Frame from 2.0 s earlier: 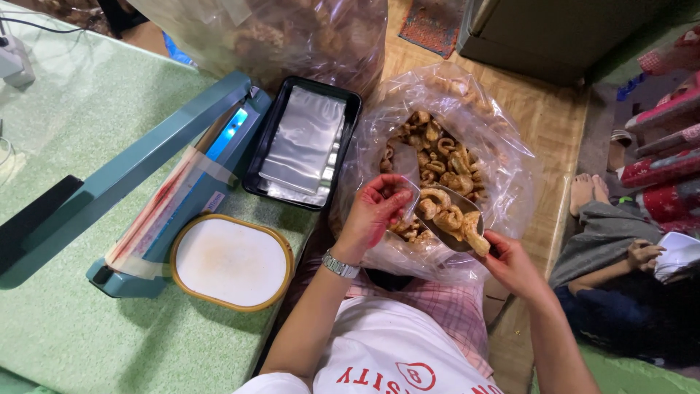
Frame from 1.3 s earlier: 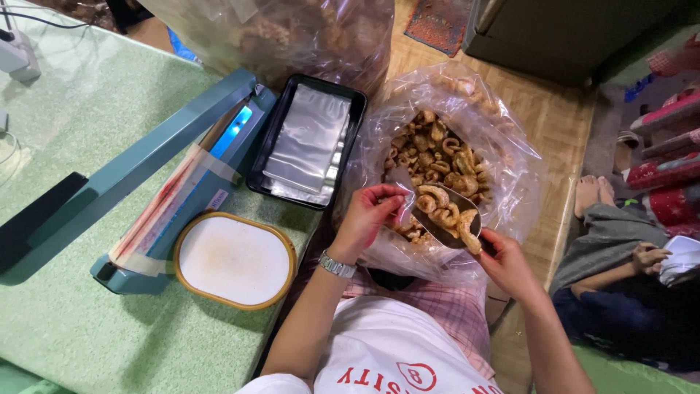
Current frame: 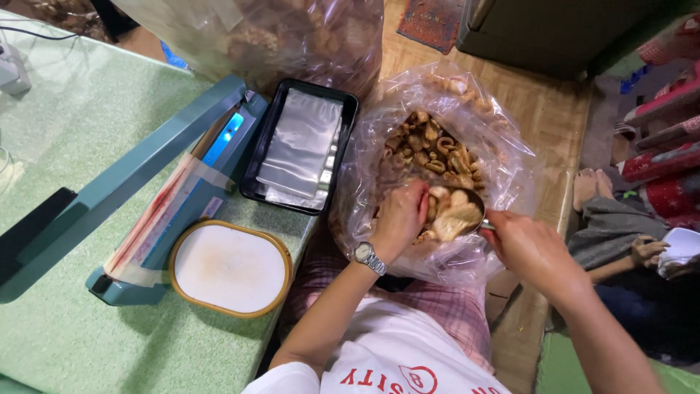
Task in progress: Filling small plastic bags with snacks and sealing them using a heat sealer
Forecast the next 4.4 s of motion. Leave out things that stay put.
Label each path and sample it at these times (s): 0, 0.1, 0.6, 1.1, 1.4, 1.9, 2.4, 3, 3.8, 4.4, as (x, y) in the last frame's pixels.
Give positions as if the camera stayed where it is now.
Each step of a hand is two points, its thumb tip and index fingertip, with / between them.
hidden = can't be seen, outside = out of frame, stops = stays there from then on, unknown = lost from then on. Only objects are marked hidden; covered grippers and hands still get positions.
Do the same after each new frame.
metal scoop: (459, 213) (461, 205) (455, 207) (487, 188) (429, 216) (412, 205) stops
small clear plastic bag: (421, 197) (424, 197) (430, 201) (414, 187) (407, 187) (410, 187) (410, 192) (436, 212) (440, 208) (432, 211)
left hand: (426, 200)/(427, 197) (426, 199)/(427, 195) (425, 196)/(428, 189) (396, 185)/(402, 181) (389, 184)/(393, 179) (393, 187)/(396, 182) (399, 191)/(402, 185) (439, 250)/(439, 176) (416, 227)/(432, 173) (421, 248)/(425, 206)
right hand: (488, 233)/(490, 220) (490, 231)/(490, 221) (495, 216)/(490, 217) (522, 211)/(531, 203) (456, 240)/(458, 230) (413, 202)/(414, 198) (419, 196)/(420, 187) (473, 219)/(466, 211) (461, 217)/(457, 213) (463, 215)/(462, 213)

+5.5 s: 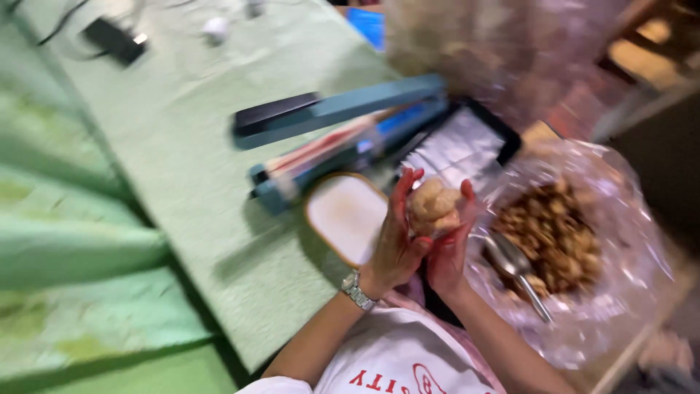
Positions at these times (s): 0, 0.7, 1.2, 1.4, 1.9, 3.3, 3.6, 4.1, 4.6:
small clear plastic bag: (435, 205) (356, 192) (354, 198) (348, 205) (332, 201) (341, 185) (347, 194) (332, 188) (329, 187)
left hand: (427, 245)/(410, 174) (348, 192)/(348, 179) (346, 187)/(342, 186) (335, 190)/(326, 198) (301, 171)/(288, 182) (288, 148)/(307, 138) (279, 134)/(278, 131) (279, 131)/(279, 134) (296, 133)/(294, 130)
right hand: (435, 237)/(466, 184) (358, 192)/(363, 168) (362, 188)/(361, 184) (371, 190)/(376, 190) (356, 162)/(361, 160) (252, 45)/(241, 30) (236, 113)/(241, 81) (241, 116)/(245, 85) (264, 85)/(254, 73)

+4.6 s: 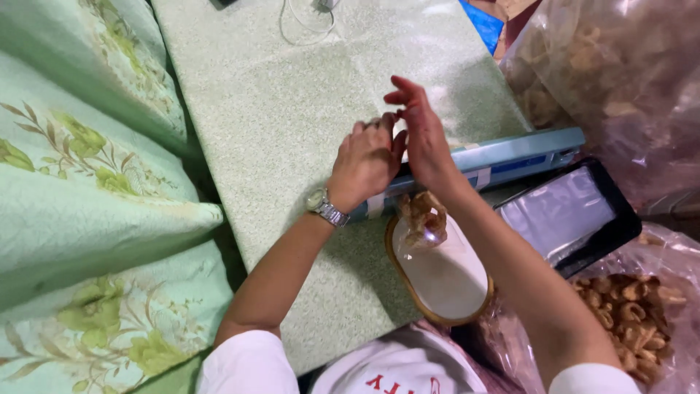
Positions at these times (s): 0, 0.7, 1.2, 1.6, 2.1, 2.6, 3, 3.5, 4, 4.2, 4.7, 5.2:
small clear plastic bag: (422, 220) (423, 217) (421, 216) (423, 222) (585, 225) hidden hidden hidden hidden hidden hidden hidden
large clear bag of snack packets: (610, 88) (610, 88) (610, 88) (610, 88) (610, 88) (610, 88) (647, 64) (652, 48) (664, 58) (649, 70) (649, 80) (670, 77)
left hand: (405, 151)/(400, 144) (421, 136)/(400, 139) (418, 132)/(397, 141) (456, 122)/(429, 115) (573, 251)/(537, 168) (691, 231)/outside outside outside outside outside outside outside
right hand: (415, 104)/(397, 81) (430, 208)/(425, 202) (424, 208)/(425, 200) (428, 221)/(424, 199) (572, 259)/(615, 231) outside outside outside outside outside outside outside

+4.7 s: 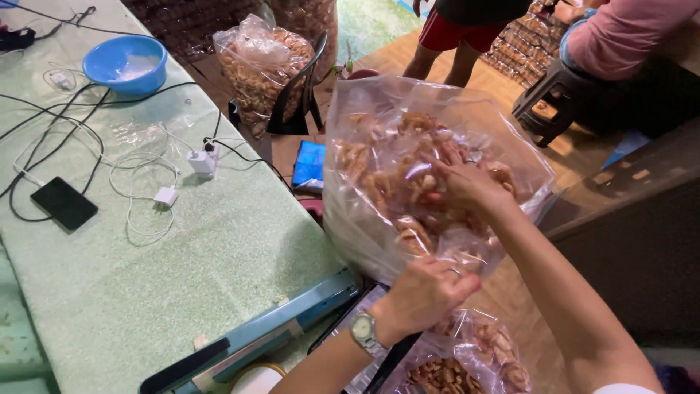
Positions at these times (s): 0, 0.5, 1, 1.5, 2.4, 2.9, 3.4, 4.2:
large clear bag of snack packets: (432, 184) (437, 180) (424, 181) (459, 185) (460, 192) (445, 197) (398, 318) (398, 318)
left hand: (478, 284)/(465, 285) (490, 287)/(480, 289) (322, 137)/(309, 137) (340, 112)/(345, 130) (355, 135)/(351, 154) (340, 151)/(328, 147) (404, 204)/(383, 172) (339, 362)/(347, 357)
right hand: (426, 202)/(417, 154) (381, 207)/(367, 160) (532, 218)/(547, 213) (600, 183)/(584, 198) (415, 168)/(424, 129) (414, 187)/(412, 162) (494, 278)/(487, 241) (360, 383)/(359, 369)

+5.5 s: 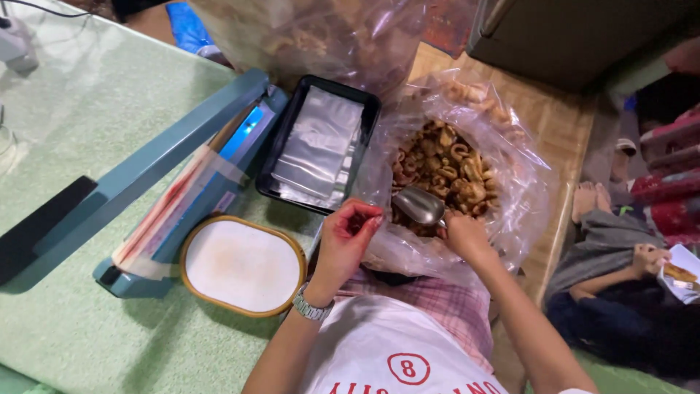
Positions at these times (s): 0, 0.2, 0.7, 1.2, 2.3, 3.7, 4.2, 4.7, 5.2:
metal scoop: (421, 208) (427, 201) (417, 188) (428, 191) (408, 208) (406, 194) (428, 190) (410, 186) (457, 186)
small clear plastic bag: (369, 192) (370, 183) (374, 178) (356, 177) (368, 186) (361, 178) (373, 173) (369, 177) (390, 167)
left hand: (383, 218)/(383, 211) (376, 209)/(376, 203) (375, 203)/(373, 191) (370, 202)/(371, 197) (371, 208)/(377, 199) (367, 205)/(370, 199) (385, 200)/(390, 195) (375, 201)/(379, 195) (401, 192)/(406, 185)
right hand: (441, 234)/(448, 226) (460, 214)/(459, 207) (451, 201)/(445, 194) (461, 195)/(451, 188) (433, 218)/(426, 210) (424, 211)/(421, 196) (447, 222)/(446, 204) (425, 211)/(426, 196) (471, 227)/(475, 207)

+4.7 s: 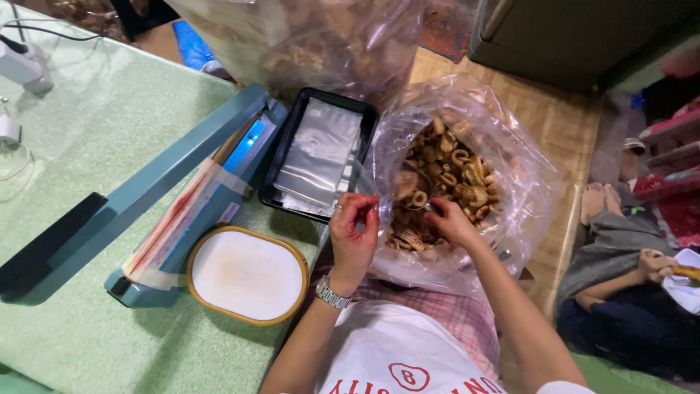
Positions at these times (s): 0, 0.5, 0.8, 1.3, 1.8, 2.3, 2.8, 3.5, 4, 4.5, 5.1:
metal scoop: (412, 192) (457, 191) (477, 206) (480, 203) (489, 202) (488, 202) (487, 201) (491, 192) (510, 203) (505, 204) (497, 216)
small clear plastic bag: (366, 184) (388, 174) (418, 177) (439, 183) (443, 196) (437, 198) (439, 198) (423, 192) (441, 192) (454, 197) (423, 188)
left hand: (374, 208)/(377, 202) (400, 198)/(404, 191) (424, 192)/(432, 184) (442, 190)/(447, 186) (438, 193)/(445, 192) (432, 196)/(438, 198) (432, 195)/(434, 196) (413, 188)/(417, 181) (432, 190)/(435, 187) (445, 193)/(451, 195) (409, 179)/(411, 170)
right hand: (428, 216)/(428, 201) (472, 231)/(476, 211) (516, 230)/(510, 214) (518, 218)/(515, 199) (540, 206)/(531, 208) (530, 210)/(540, 226) (549, 209)/(546, 226) (532, 207)/(527, 188) (548, 229)/(540, 210) (554, 228)/(539, 206) (535, 235)/(529, 232)

